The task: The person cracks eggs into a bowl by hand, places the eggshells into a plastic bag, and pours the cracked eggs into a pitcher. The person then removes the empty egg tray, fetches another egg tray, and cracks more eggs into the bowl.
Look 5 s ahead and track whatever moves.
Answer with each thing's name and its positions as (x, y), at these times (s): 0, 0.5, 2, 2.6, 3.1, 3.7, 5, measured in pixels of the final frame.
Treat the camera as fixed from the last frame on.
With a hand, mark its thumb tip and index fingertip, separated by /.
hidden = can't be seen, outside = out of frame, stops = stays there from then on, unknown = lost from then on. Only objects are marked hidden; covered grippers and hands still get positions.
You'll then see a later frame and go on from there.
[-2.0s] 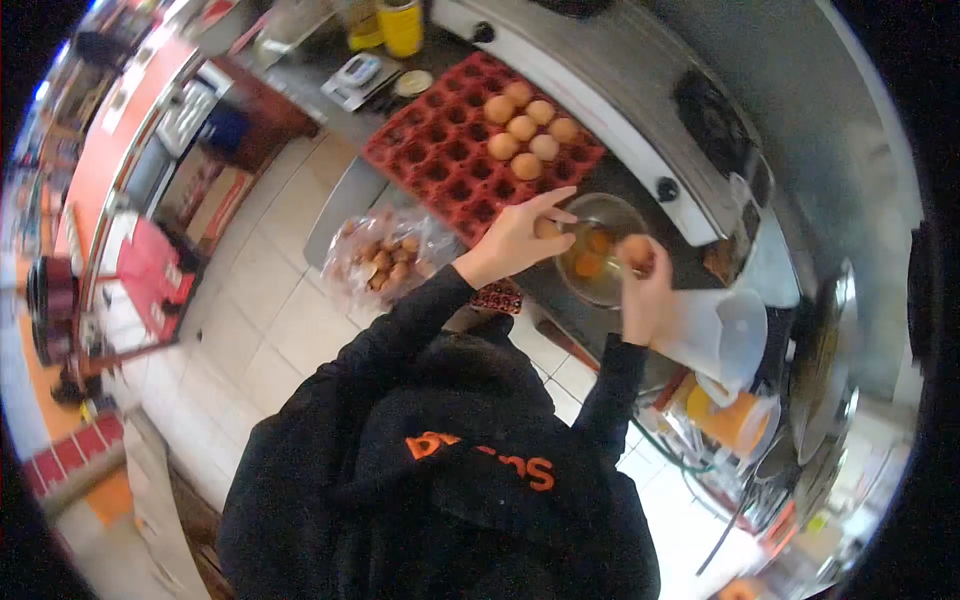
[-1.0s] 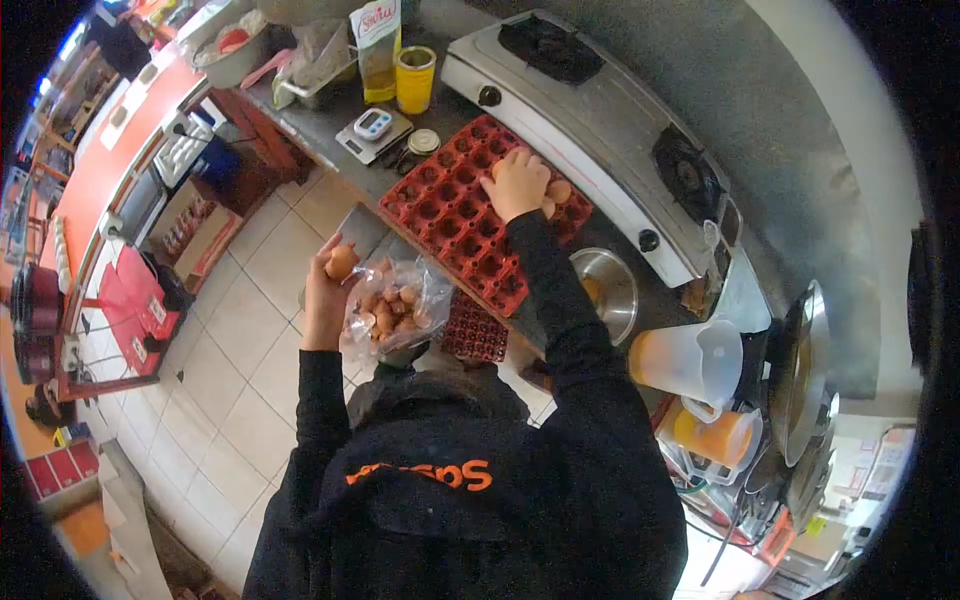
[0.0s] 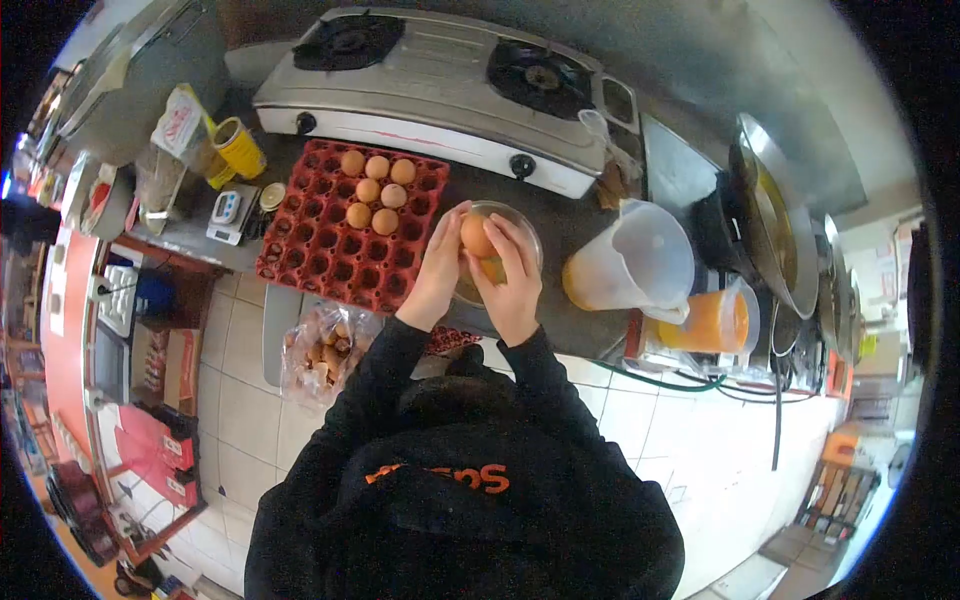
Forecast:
brown egg: (383, 251) (475, 233) (491, 238) (473, 248) (307, 347) hidden hidden
brown egg: (477, 234) (528, 238) (523, 252) (497, 261) (323, 340) (404, 287) (504, 231)
brown egg: (353, 162) (353, 162) (353, 162) (353, 162) (353, 162) (353, 162) (479, 234)
left hand: (451, 214)/(468, 204) (462, 219)/(477, 219) (479, 255)/(483, 221) (469, 264)/(473, 226) (313, 359)/(300, 332) (323, 196)/(319, 176) (471, 212)/(493, 208)
right hand: (475, 256)/(495, 223) (537, 248)/(536, 219) (502, 256)/(505, 223) (487, 267)/(485, 235) (320, 354)/(310, 332) (402, 294)/(387, 269) (491, 242)/(520, 211)

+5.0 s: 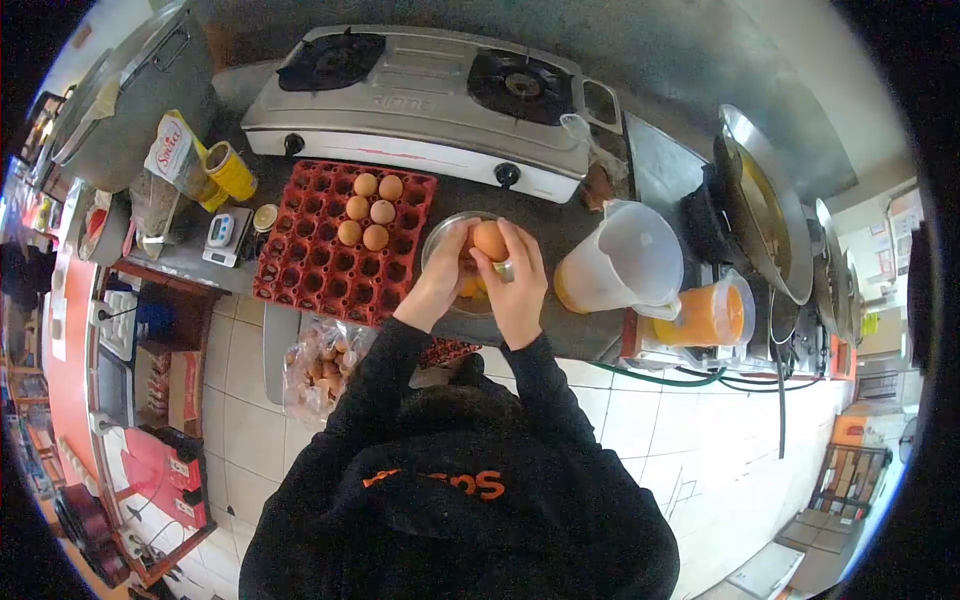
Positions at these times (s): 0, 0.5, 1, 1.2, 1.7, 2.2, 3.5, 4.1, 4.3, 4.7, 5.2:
brown egg: (489, 240) (524, 250) (519, 257) (515, 260) (514, 263) (520, 261) (364, 326) (536, 273) (542, 272) (512, 266) (502, 250)
brown egg: (466, 244) (475, 240) (484, 245) (485, 248) (483, 248) (485, 250) (323, 378) hidden hidden hidden hidden
brown egg: (350, 232) (350, 232) (350, 232) (350, 232) (350, 232) (350, 232) (350, 232) (348, 233) (349, 228) (378, 234) (467, 249)
left hand: (457, 223)/(479, 218) (462, 225)/(475, 227) (482, 260)/(477, 236) (482, 263)/(478, 237) (478, 266)/(476, 231) (471, 272)/(480, 232) (333, 387)/(318, 365) (351, 256)/(354, 223) (350, 247)/(352, 226) (376, 232)/(383, 222) (454, 235)/(473, 229)
right hand: (477, 252)/(504, 219) (529, 247)/(521, 231) (493, 259)/(501, 242) (494, 262)/(501, 245) (489, 266)/(497, 240) (500, 266)/(501, 235) (345, 335)/(339, 313) (528, 279)/(530, 250) (534, 277)/(542, 255) (507, 271)/(516, 251) (487, 266)/(518, 229)

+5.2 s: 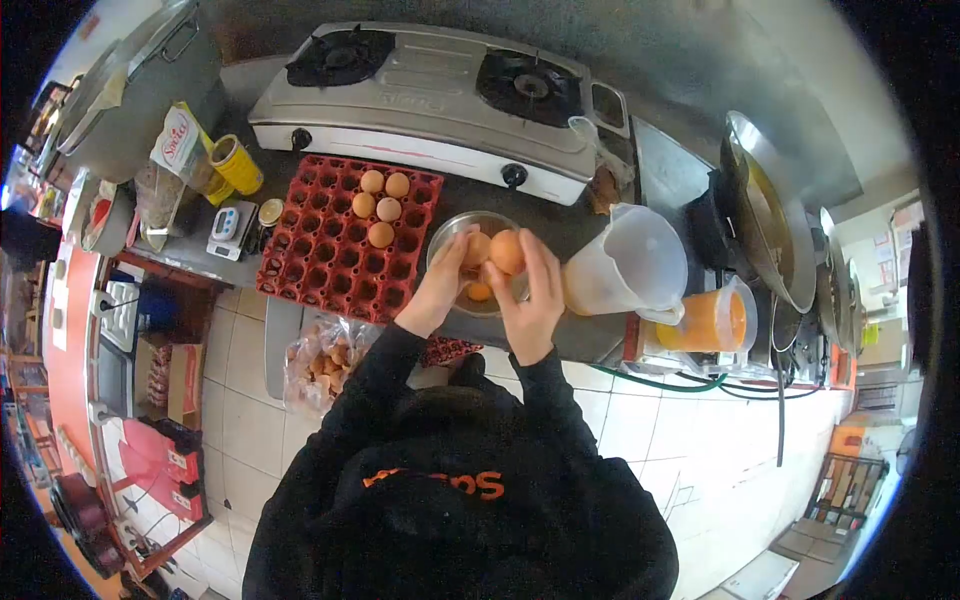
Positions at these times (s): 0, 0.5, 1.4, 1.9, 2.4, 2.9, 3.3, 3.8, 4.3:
brown egg: (509, 250) (520, 268) (511, 267) (518, 269) (498, 271) (340, 356) (380, 332) (532, 290) (499, 266)
brown egg: (473, 249) (472, 248) (483, 253) (484, 254) (467, 257) (323, 360) hidden hidden hidden
brown egg: (363, 204) (363, 204) (363, 204) (363, 204) (363, 204) (363, 204) (363, 204) (363, 203) (418, 229)
left hand: (460, 234)/(479, 229) (459, 235)/(475, 233) (480, 271)/(475, 240) (471, 274)/(478, 232) (462, 274)/(462, 232) (328, 374)/(311, 350) (297, 326)/(292, 313) (370, 219)/(373, 193) (406, 216)/(425, 205)
right hand: (493, 267)/(525, 231) (520, 259)/(519, 243) (491, 269)/(495, 244) (497, 274)/(499, 238) (485, 276)/(487, 245) (330, 372)/(321, 347) (363, 350)/(360, 331) (533, 290)/(530, 269) (495, 272)/(507, 246)

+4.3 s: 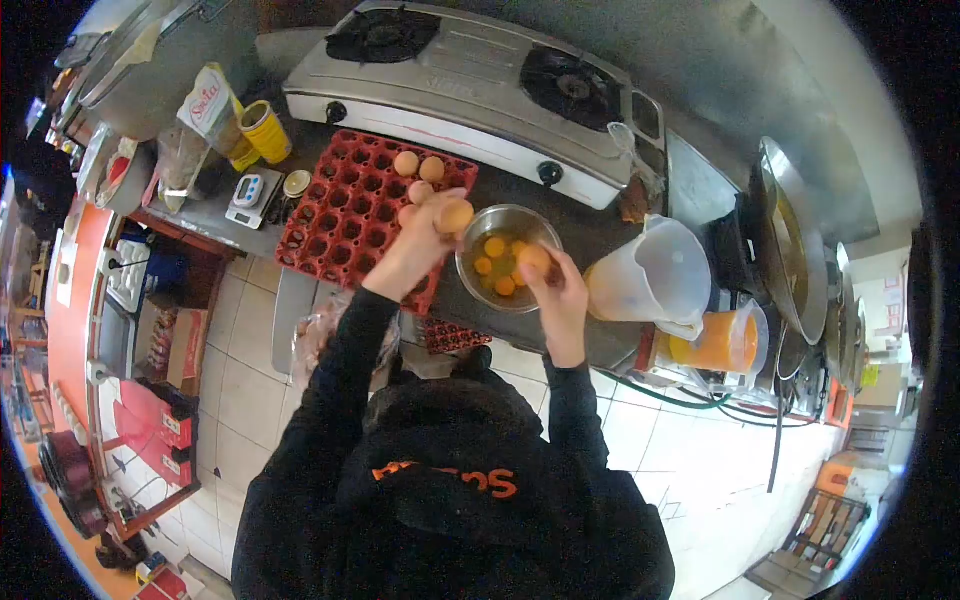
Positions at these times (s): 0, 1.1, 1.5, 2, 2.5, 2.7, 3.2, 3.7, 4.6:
brown egg: (533, 262) (536, 249) (524, 246) (523, 250) (528, 253) (516, 243) (423, 260) (323, 350) hidden
brown egg: (454, 216) (496, 244) (495, 247) (489, 249) (487, 247) (487, 246) (398, 277) (371, 284) (326, 295)
brown egg: (406, 163) (406, 163) (406, 163) (406, 163) (406, 163) (406, 163) (406, 163) (406, 163) (407, 144)
left hand: (444, 202)/(463, 193) (520, 254)/(526, 229) (516, 257)/(518, 226) (508, 258)/(520, 230) (506, 262)/(522, 238) (512, 254)/(514, 222) (419, 265)/(418, 249) (328, 356)/(320, 345) (301, 290)/(329, 271)
right hand: (528, 268)/(542, 244) (546, 238)/(540, 241) (530, 262)/(533, 236) (535, 269)/(534, 237) (535, 268)/(536, 245) (537, 262)/(536, 235) (434, 254)/(420, 234) (321, 351)/(315, 338) (401, 155)/(407, 132)

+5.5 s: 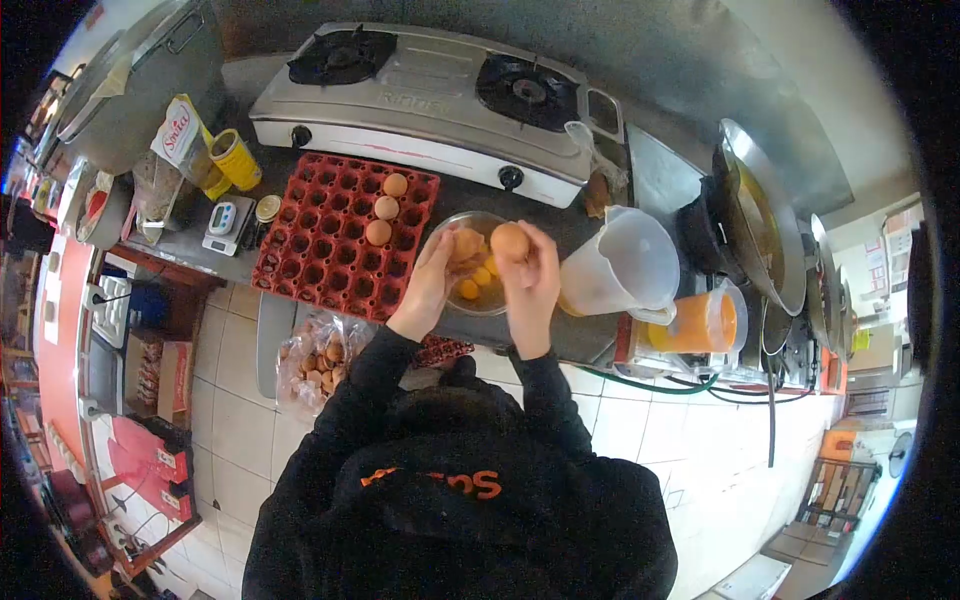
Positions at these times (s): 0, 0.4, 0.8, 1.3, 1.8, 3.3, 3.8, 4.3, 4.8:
brown egg: (466, 244) (477, 240) (476, 244) (479, 247) (450, 262) hidden hidden hidden hidden
brown egg: (510, 242) (509, 251) (508, 252) (514, 256) (481, 268) (513, 272) (478, 236) (514, 236) (505, 257)
brown egg: (378, 232) (378, 232) (378, 232) (378, 232) (378, 232) (378, 222) (419, 228) (464, 236) (474, 245)
left hand: (445, 233)/(463, 226) (468, 233)/(472, 228) (472, 258)/(465, 234) (462, 266)/(474, 231) (447, 276)/(445, 239) (399, 226)/(385, 216) (453, 227)/(474, 215) (444, 226)/(463, 221) (465, 246)/(463, 235)
right hand: (499, 260)/(516, 231) (482, 252)/(482, 239) (486, 256)/(489, 236) (498, 262)/(497, 232) (465, 273)/(467, 245) (510, 270)/(511, 255) (468, 252)/(495, 219) (516, 237)/(517, 219) (479, 258)/(481, 239)

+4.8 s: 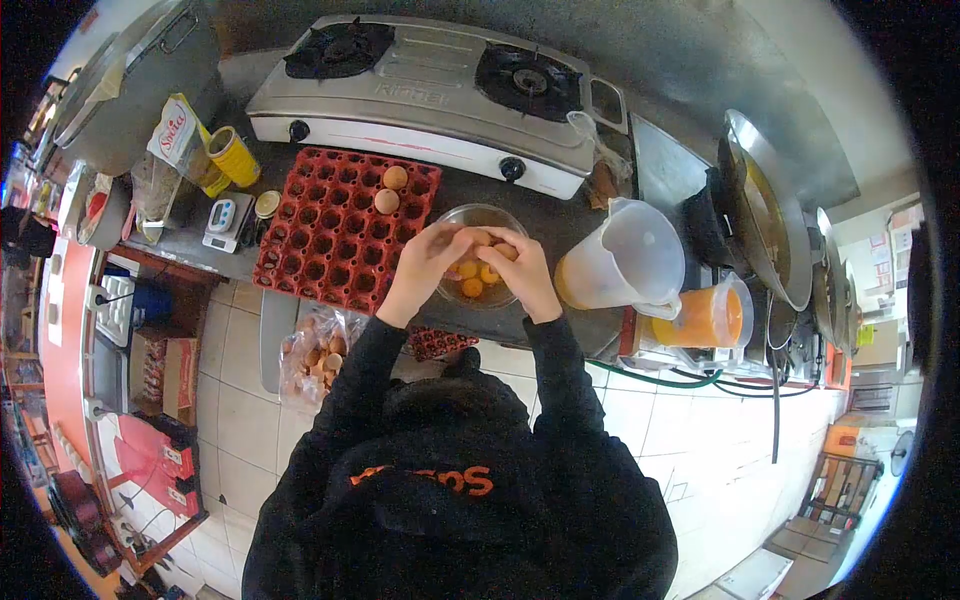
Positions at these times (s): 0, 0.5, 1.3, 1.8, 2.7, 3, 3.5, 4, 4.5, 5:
brown egg: (506, 250) (502, 256) (511, 261) (459, 274) (314, 317) (341, 294) (351, 275) (396, 266) (440, 257) (445, 245)
brown egg: (474, 238) (472, 244) (476, 248) (429, 263) hidden hidden hidden hidden hidden hidden
brown egg: (394, 178) (394, 178) (394, 178) (394, 178) (394, 178) (395, 172) (396, 159) (460, 243) (489, 236) (485, 239)
left hand: (465, 240)/(463, 229) (469, 262)/(459, 231) (457, 261)/(470, 226) (425, 276)/(417, 246) (298, 301)/(333, 298) (316, 283)/(348, 268) (333, 267)/(360, 256) (431, 233)/(452, 230) (432, 237)/(447, 236) (478, 255)/(474, 222)
right hand: (479, 253)/(481, 233) (478, 258)/(482, 231) (496, 267)/(487, 231) (439, 281)/(436, 246) (308, 321)/(308, 305) (355, 184)/(370, 175) (388, 165)/(403, 152) (457, 260)/(476, 224) (484, 248)/(494, 221) (495, 245)/(489, 230)

